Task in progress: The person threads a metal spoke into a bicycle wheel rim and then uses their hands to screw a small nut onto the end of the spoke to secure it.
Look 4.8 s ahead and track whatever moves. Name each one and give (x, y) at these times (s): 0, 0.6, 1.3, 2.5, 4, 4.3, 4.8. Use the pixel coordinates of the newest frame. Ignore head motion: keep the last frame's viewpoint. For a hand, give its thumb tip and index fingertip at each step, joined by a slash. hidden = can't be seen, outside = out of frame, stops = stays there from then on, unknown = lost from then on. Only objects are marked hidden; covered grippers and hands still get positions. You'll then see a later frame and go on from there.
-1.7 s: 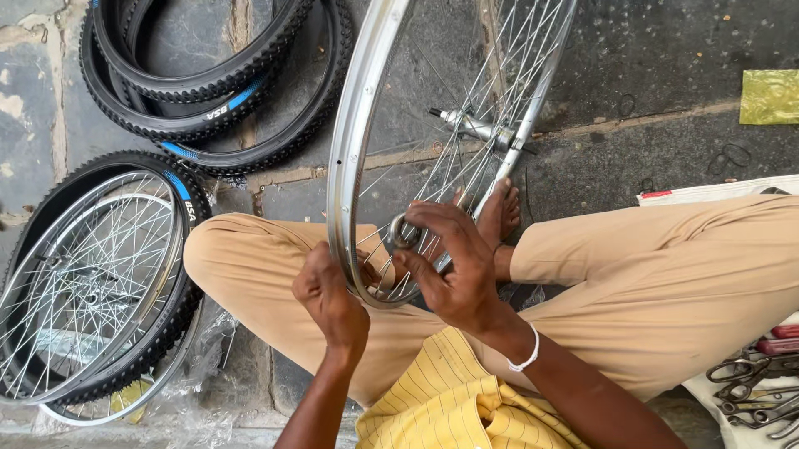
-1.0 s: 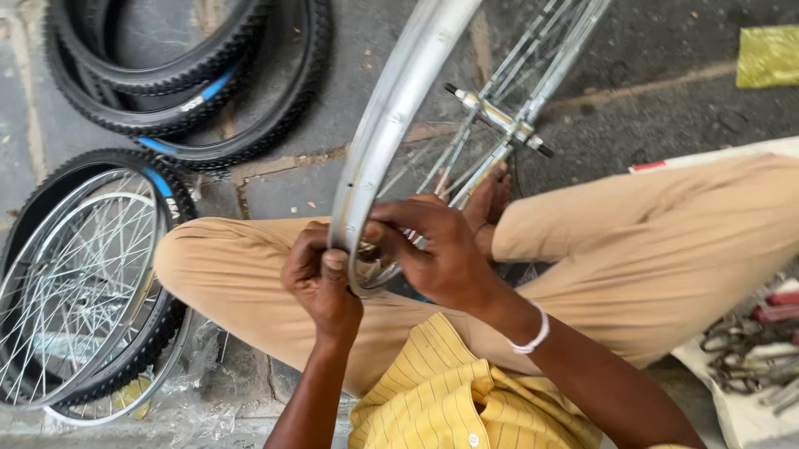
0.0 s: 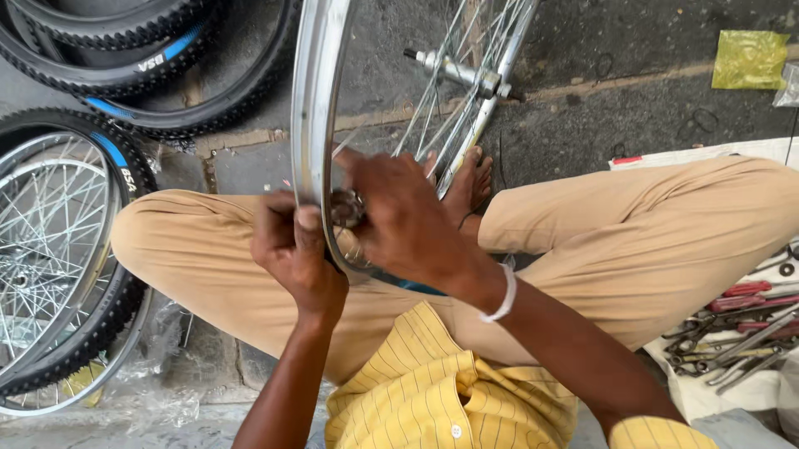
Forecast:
silver spoked bicycle wheel: (462, 74) (455, 69) (452, 74) (449, 87) (448, 85) (440, 88) (443, 100)
round metal spoke key: (346, 208) (328, 203) (318, 201) (307, 198) (308, 196) (318, 177) (319, 213)
left hand: (302, 215)/(314, 223) (288, 208)/(310, 209) (283, 212)/(302, 203) (267, 207)/(283, 207) (268, 202)/(281, 196) (241, 181)/(279, 180) (279, 218)/(298, 225)
right hand: (348, 219)/(336, 173) (339, 214)/(330, 163) (334, 218)/(318, 180) (329, 226)/(304, 179) (316, 212)/(297, 156) (322, 203)/(329, 171) (337, 234)/(324, 201)

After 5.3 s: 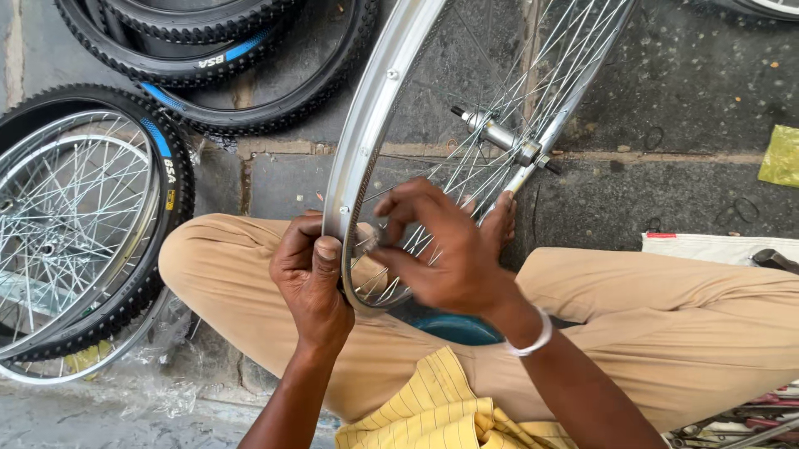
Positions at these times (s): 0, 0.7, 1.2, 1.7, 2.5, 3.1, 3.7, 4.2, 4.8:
round metal spoke key: (365, 238) (368, 237) (397, 200) (363, 248) (354, 236) (352, 234) (360, 232) (400, 235) (360, 227)
left hand: (328, 242)/(340, 230) (331, 233)/(344, 227) (325, 225)/(349, 244) (324, 247)/(335, 237) (314, 239)/(328, 230) (314, 236)/(334, 229) (323, 239)/(331, 228) (340, 242)/(357, 250) (314, 221)/(333, 224)
right hand: (380, 253)/(379, 228) (370, 249)/(370, 201) (387, 235)/(402, 198) (364, 253)/(364, 211) (370, 270)/(365, 227) (368, 265)/(359, 222) (363, 267)/(357, 216) (402, 249)/(406, 214) (375, 243)/(377, 218)

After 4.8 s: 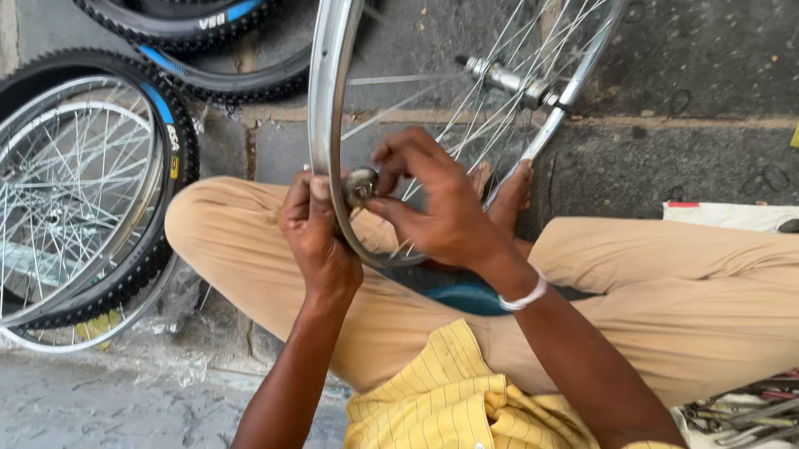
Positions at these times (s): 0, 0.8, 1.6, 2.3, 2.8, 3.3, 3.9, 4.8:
silver spoked bicycle wheel: (509, 82) (505, 83) (499, 62) (497, 67) (495, 73) (483, 81) (484, 79) (491, 72)
round metal spoke key: (361, 186) (358, 185) (354, 182) (331, 148) (335, 148) (328, 150) (329, 148) (345, 159)
left hand: (313, 181)/(332, 186) (326, 183)/(339, 182) (314, 183)/(320, 178) (293, 146)/(311, 152) (295, 149)/(308, 146) (288, 148)/(305, 145) (294, 148)/(310, 148) (311, 165)/(329, 172)
right hand: (376, 203)/(378, 176) (372, 218)/(361, 175) (363, 211)/(357, 168) (349, 175)/(335, 125) (334, 163)/(335, 100) (348, 170)/(345, 139) (351, 166)/(345, 135) (361, 186)/(354, 145)

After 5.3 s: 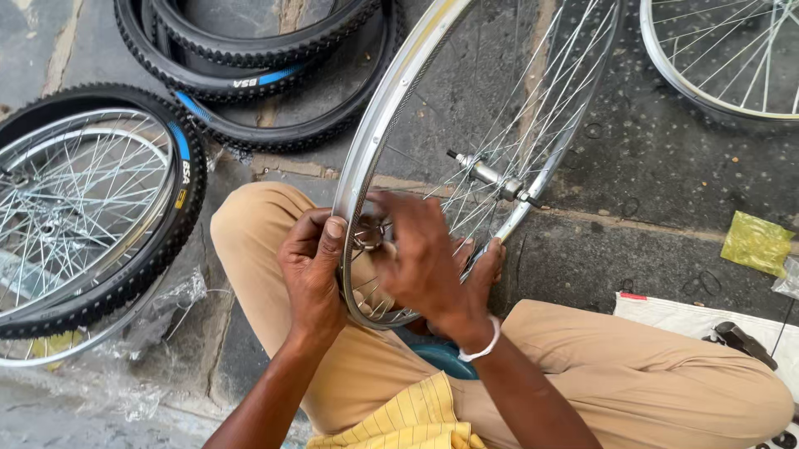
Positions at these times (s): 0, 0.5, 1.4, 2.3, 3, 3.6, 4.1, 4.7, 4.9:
round metal spoke key: (367, 233) (357, 232) (351, 230) (359, 225) (374, 235) (367, 238) (366, 234) (363, 220) (394, 204)
left hand: (333, 224)/(346, 223) (326, 218)/(338, 220) (318, 222)/(326, 222) (321, 221)/(332, 231) (340, 228)/(346, 259) (329, 228)/(337, 226) (331, 225)/(340, 232) (311, 172)/(339, 205) (327, 199)/(344, 231)
right hand: (364, 245)/(372, 202) (361, 265)/(364, 226) (358, 257)/(363, 222) (358, 247)/(357, 202) (382, 263)/(380, 218) (368, 250)/(379, 198) (368, 249)/(377, 202) (368, 243)/(376, 224) (392, 225)/(408, 192)

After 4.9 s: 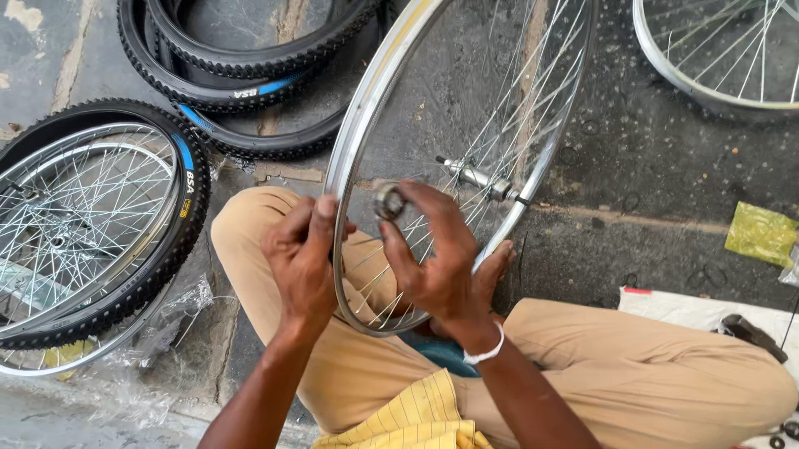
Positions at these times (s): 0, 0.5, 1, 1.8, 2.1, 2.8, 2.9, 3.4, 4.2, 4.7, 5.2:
round metal spoke key: (390, 202) (357, 217) (356, 219) (357, 223) (354, 220) (364, 235) (357, 232) (360, 230) (401, 210) (355, 233) (352, 231)
left hand: (323, 199)/(341, 231) (318, 221)/(329, 229) (324, 220)/(330, 220) (326, 227)/(323, 214) (304, 201)/(319, 192) (328, 226)/(341, 227) (322, 227)/(337, 225) (327, 226)/(339, 229) (331, 189)/(341, 225) (325, 233)/(335, 230) (320, 229)/(327, 226)
right hand: (388, 223)/(402, 190) (359, 227)/(354, 205) (363, 233)/(359, 204) (351, 231)/(350, 189) (352, 231)/(359, 207) (364, 244)/(370, 207) (365, 251)/(363, 210) (356, 241)/(368, 204) (385, 227)/(400, 203) (363, 249)/(362, 221) (360, 253)/(357, 206)

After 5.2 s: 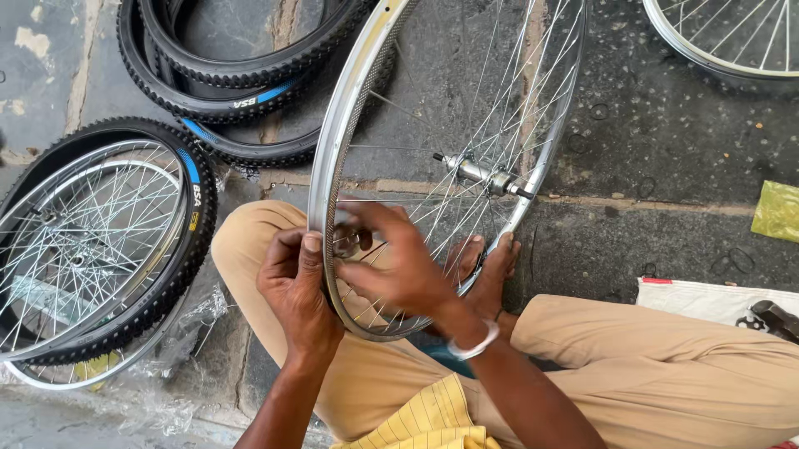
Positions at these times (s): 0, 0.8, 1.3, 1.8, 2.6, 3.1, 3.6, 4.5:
round metal spoke key: (346, 238) (349, 241) (358, 243) (354, 245) (347, 240) (356, 248) (374, 202) (349, 242)
left hand: (312, 239)/(321, 234) (306, 231)/(322, 221) (326, 241)/(338, 263) (325, 247)/(337, 244) (320, 244)/(330, 233) (323, 244)/(339, 241) (307, 203)/(328, 235) (311, 231)/(320, 226)
right hand: (355, 260)/(350, 213) (356, 265)/(352, 232) (372, 275)/(366, 231) (366, 259)/(370, 234) (362, 259)/(366, 241) (357, 248)/(363, 231) (376, 222)/(388, 185) (349, 256)/(345, 208)

